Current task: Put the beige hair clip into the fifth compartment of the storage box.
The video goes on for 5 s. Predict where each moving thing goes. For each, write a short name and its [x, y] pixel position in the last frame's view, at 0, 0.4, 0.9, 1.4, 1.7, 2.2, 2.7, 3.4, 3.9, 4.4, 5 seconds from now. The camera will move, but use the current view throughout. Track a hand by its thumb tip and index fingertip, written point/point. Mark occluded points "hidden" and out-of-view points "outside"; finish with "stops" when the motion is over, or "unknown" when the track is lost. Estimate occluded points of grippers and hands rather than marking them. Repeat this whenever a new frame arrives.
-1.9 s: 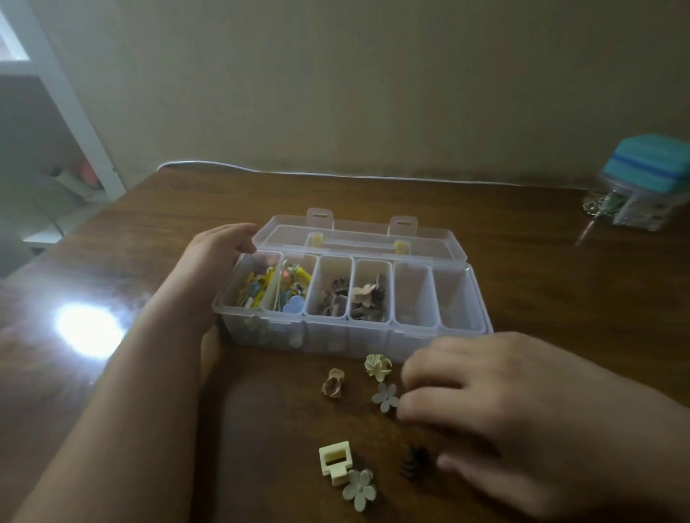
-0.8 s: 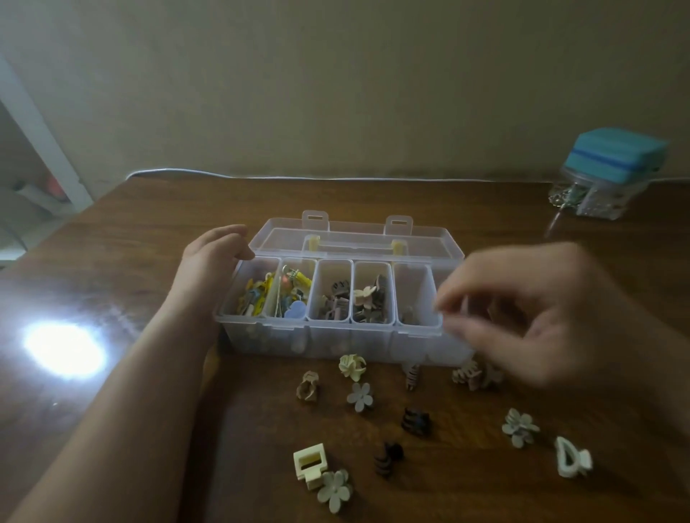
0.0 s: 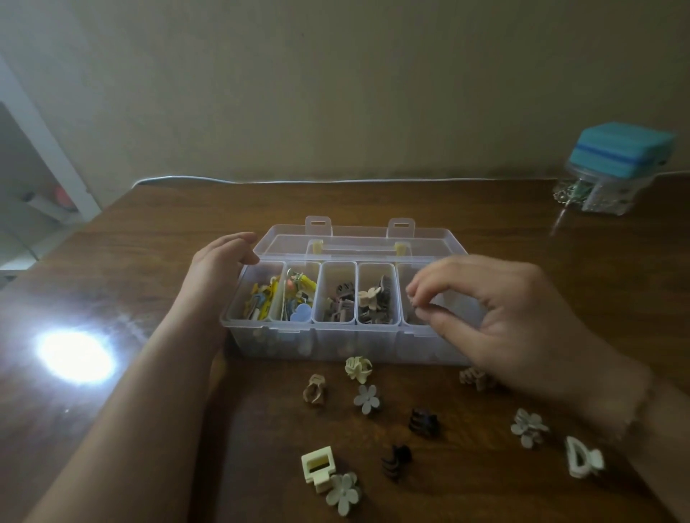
black claw clip: [424, 423] [424, 423] [412, 376] hidden hidden hidden hidden hidden hidden hidden hidden
small brown hair clip: hidden hidden hidden hidden hidden [557, 374] [545, 357] hidden hidden hidden hidden
pair of brown hair clips: [478, 378] [478, 378] [478, 378] [478, 378] [478, 378] [478, 378] [478, 378] [478, 378] [470, 344] [463, 317] [414, 307]
right hand: [418, 315]/[409, 309] [412, 419]/[392, 395] [413, 389]/[378, 364] [406, 409]/[377, 373] [400, 460]/[374, 442] [476, 263]/[461, 253] [524, 379]/[505, 360] [485, 328]/[463, 332] unknown

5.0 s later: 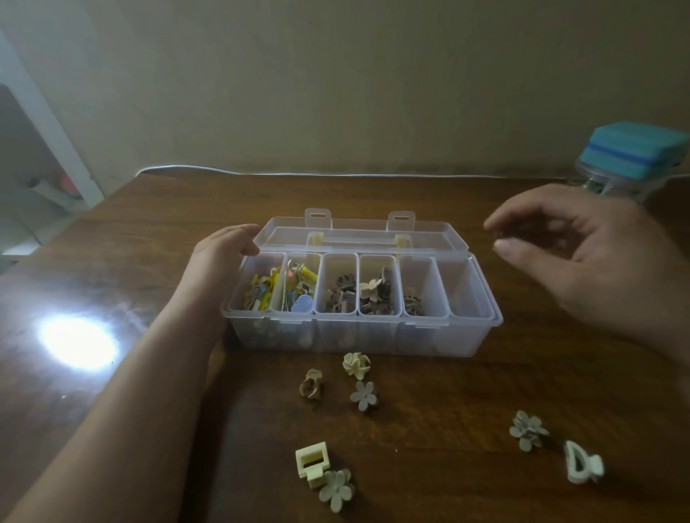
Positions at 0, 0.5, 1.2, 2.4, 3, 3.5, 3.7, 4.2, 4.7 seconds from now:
small grey flower clip: [363, 396] [363, 396] [363, 396] [363, 396] [363, 396] [399, 371] [417, 358] hidden hidden
right hand: [495, 248]/[479, 231] [448, 263]/[440, 257] [545, 483]/[467, 405] outside/[501, 441] [406, 291]/[398, 266] [351, 419]/[339, 400] [396, 374]/[394, 343] [413, 317]/[417, 310] [373, 410]/[353, 390]

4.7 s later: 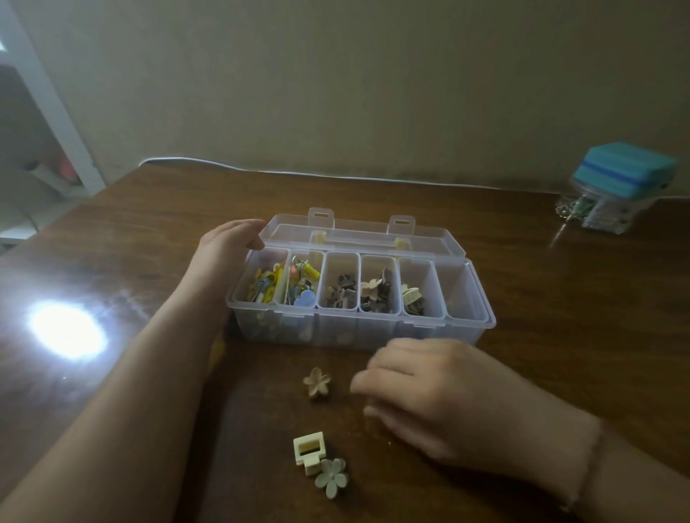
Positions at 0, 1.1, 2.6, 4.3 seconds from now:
right hand: [369, 403]/[351, 383] [384, 396]/[363, 378] [445, 290]/[446, 300] [459, 281]/[446, 269]

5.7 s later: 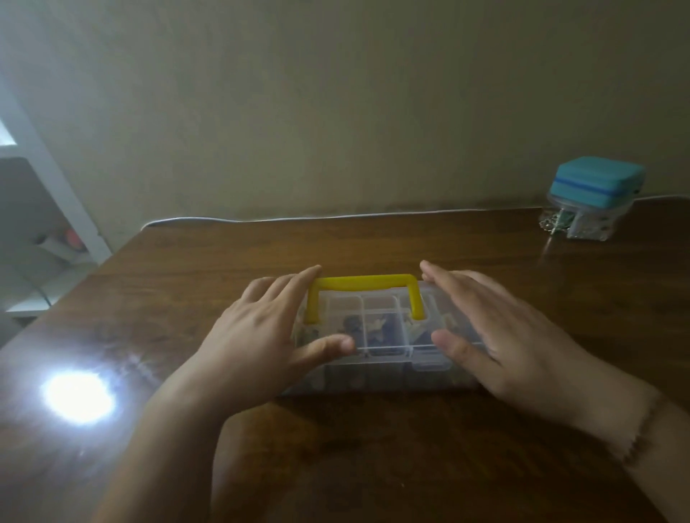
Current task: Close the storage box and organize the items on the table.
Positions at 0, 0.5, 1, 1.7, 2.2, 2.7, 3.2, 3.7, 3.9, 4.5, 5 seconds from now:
clear storage box with yellow handle: [372, 336] [382, 331] [392, 328] [397, 319] [381, 326] [377, 335] [380, 324] [377, 328] [380, 328] [385, 326] [388, 327]
small brown square clip: hidden [246, 369] [246, 369] [246, 369] [246, 369] [246, 369] [310, 361] [405, 349] [449, 300] hidden hidden
left hand: [351, 338]/[324, 257] [223, 290]/[232, 271] [335, 380]/[345, 279] [330, 352]/[353, 273] [312, 357]/[328, 289] [315, 302]/[310, 253] [274, 273]/[285, 276] [272, 276]/[288, 267] [271, 275]/[288, 266] [234, 236]/[270, 297] [342, 368]/[337, 266]
right hand: [442, 337]/[423, 258] [443, 359]/[432, 257] [442, 355]/[428, 286] [443, 345]/[452, 259] [430, 333]/[441, 292] [446, 309]/[464, 255] [239, 380]/[231, 340] [404, 363]/[386, 337] [458, 308]/[441, 286] [555, 229]/[485, 237] [475, 295]/[447, 279]

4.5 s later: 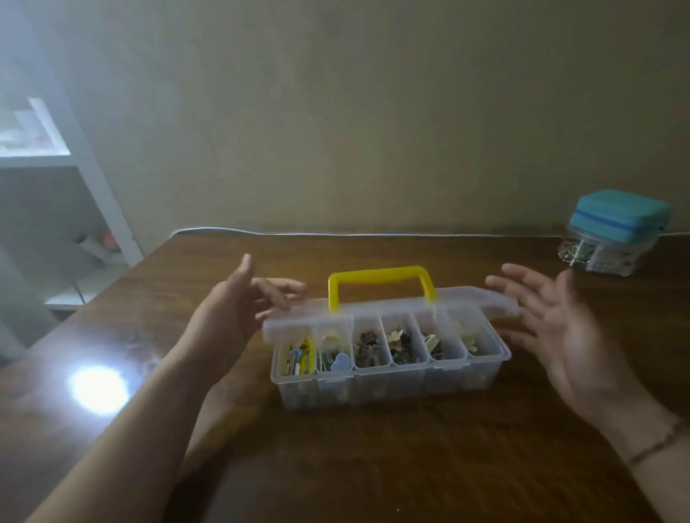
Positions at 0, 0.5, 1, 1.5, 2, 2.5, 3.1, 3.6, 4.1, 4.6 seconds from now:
clear storage box with yellow handle: [388, 350] [392, 351] [402, 336] [519, 313] [626, 263] [508, 213] [490, 202] [476, 210] stops
teal case with blue zipper: [620, 216] [620, 216] [620, 216] [620, 216] [620, 216] [617, 214] [630, 198] [480, 164] [504, 155] [526, 199]
clear round jar of jewelry: [605, 252] [605, 252] [605, 252] [605, 252] [605, 252] [597, 245] [605, 228] [475, 191] [472, 181] [472, 181]
left hand: [255, 253]/[283, 312] [345, 388]/[348, 287] [349, 372]/[357, 294] [434, 346]/[420, 294] [534, 306]/[517, 259] [462, 235]/[449, 213] [450, 230]/[399, 200] [442, 228]/[404, 203] [466, 235]/[443, 188] [468, 237]/[445, 187]
right hand: [564, 267]/[495, 268] [481, 325]/[455, 307] [452, 365]/[450, 300] [562, 318]/[535, 292] [613, 273]/outside [572, 252]/[667, 197] [580, 239]/[669, 181] [452, 203]/[514, 143] [488, 163]/[525, 137] [502, 208]/[550, 184]

